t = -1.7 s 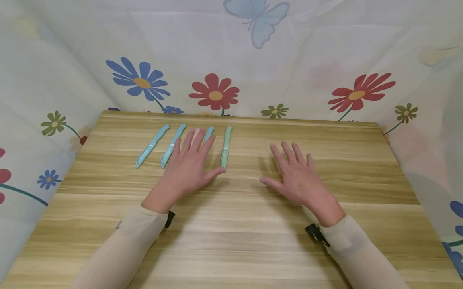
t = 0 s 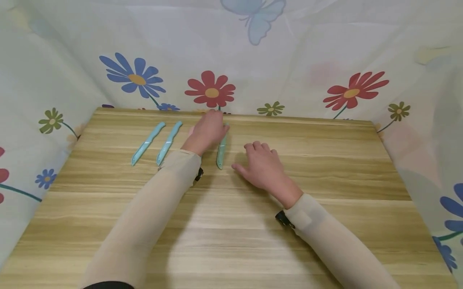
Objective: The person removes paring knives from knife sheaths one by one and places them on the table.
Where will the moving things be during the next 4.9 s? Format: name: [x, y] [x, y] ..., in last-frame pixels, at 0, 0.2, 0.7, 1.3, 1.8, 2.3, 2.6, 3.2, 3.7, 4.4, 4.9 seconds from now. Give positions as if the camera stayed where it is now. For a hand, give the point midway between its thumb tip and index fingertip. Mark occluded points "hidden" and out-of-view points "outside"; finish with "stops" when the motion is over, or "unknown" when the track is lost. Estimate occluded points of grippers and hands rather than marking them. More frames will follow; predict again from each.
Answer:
green-handled paring knife: [223, 144] [223, 144] [223, 144] [225, 143] [227, 144] [228, 143] [230, 141] [235, 138] [238, 136] [239, 142] [241, 145]
green knife sheath: [221, 157] [221, 157] [221, 158] [226, 156] [230, 156] [232, 156] [235, 154] [243, 148] [250, 146] [253, 148] [255, 149]
left hand: [221, 124] [222, 125] [221, 127] [219, 126] [218, 128] [217, 129] [219, 126] [220, 118] [219, 118] [213, 128] [202, 131]
right hand: [236, 156] [234, 157] [231, 155] [228, 160] [228, 164] [231, 163] [234, 161] [242, 154] [247, 151] [252, 152] [255, 152]

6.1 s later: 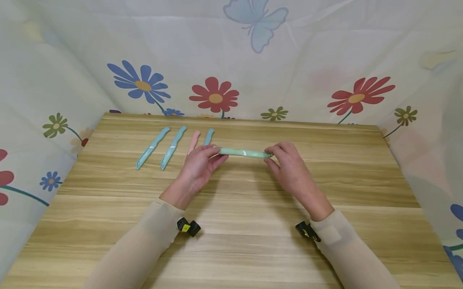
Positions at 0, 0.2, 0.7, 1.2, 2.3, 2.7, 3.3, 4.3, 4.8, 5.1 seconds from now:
green-handled paring knife: [242, 153] [243, 152] [243, 153] [243, 153] [240, 154] [241, 155] [244, 160] stops
green knife sheath: [258, 154] [258, 155] [259, 155] [259, 154] [257, 156] [257, 157] [258, 161] [254, 164] stops
left hand: [205, 138] [205, 138] [215, 140] [227, 147] [230, 154] [231, 154] [234, 159] stops
right hand: [260, 157] [260, 157] [260, 158] [261, 157] [259, 158] [258, 157] [251, 160] stops

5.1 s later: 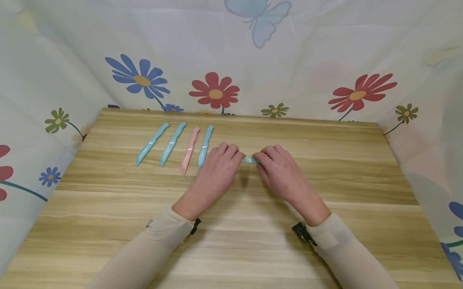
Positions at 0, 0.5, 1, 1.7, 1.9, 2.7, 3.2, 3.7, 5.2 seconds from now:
green-handled paring knife: [245, 160] [245, 160] [245, 161] [243, 161] [243, 161] [242, 161] [240, 161] [239, 161] [231, 159]
green knife sheath: [254, 161] [254, 161] [253, 161] [254, 162] [253, 162] [256, 163] [257, 162] [259, 162] [266, 160]
left hand: [234, 158] [234, 159] [234, 160] [232, 161] [233, 161] [230, 161] [228, 162] [227, 161] [219, 160]

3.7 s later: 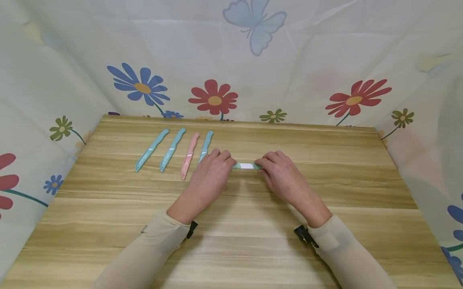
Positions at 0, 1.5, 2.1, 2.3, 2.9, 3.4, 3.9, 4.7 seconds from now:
green-handled paring knife: [238, 165] [230, 164] [240, 163] [248, 165] [270, 169] [283, 166] [285, 162] [282, 163]
green knife sheath: [258, 167] [265, 165] [282, 164] [286, 165] [294, 168] stops
left hand: [226, 166] [218, 165] [229, 166] [237, 167] [259, 171] [271, 170] [274, 172] [275, 168]
right hand: [252, 168] [259, 165] [275, 164] [279, 165] [287, 167] stops

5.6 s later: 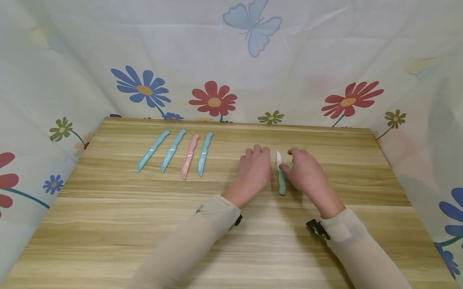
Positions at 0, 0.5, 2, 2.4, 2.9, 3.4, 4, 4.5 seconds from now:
blue paring knife in sheath: [204, 153] [204, 153] [204, 153] [204, 153] [203, 161] [208, 157] [214, 157] [215, 155]
left hand: [262, 159] [249, 160] [203, 136] stops
right hand: [279, 159] [267, 157] [232, 161] [229, 162] [228, 163] [223, 163] [216, 169] [218, 169]

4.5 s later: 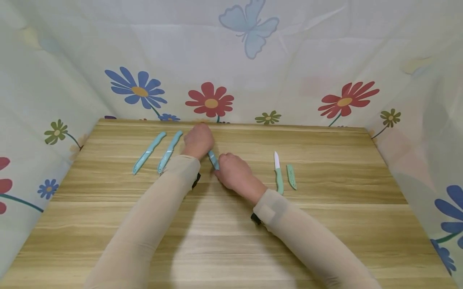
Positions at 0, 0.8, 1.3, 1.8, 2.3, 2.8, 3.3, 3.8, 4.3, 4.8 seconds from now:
blue paring knife in sheath: [213, 157] [218, 146] [223, 144] [228, 149] [235, 152] [241, 154] [244, 158] stops
left hand: [202, 137] [202, 128] [204, 122] [208, 131] [206, 138] [202, 141] [214, 155] [215, 155] [216, 146] [228, 153]
right hand: [216, 170] [224, 161] [229, 159] [237, 160] [245, 159] [253, 158] [257, 160] stops

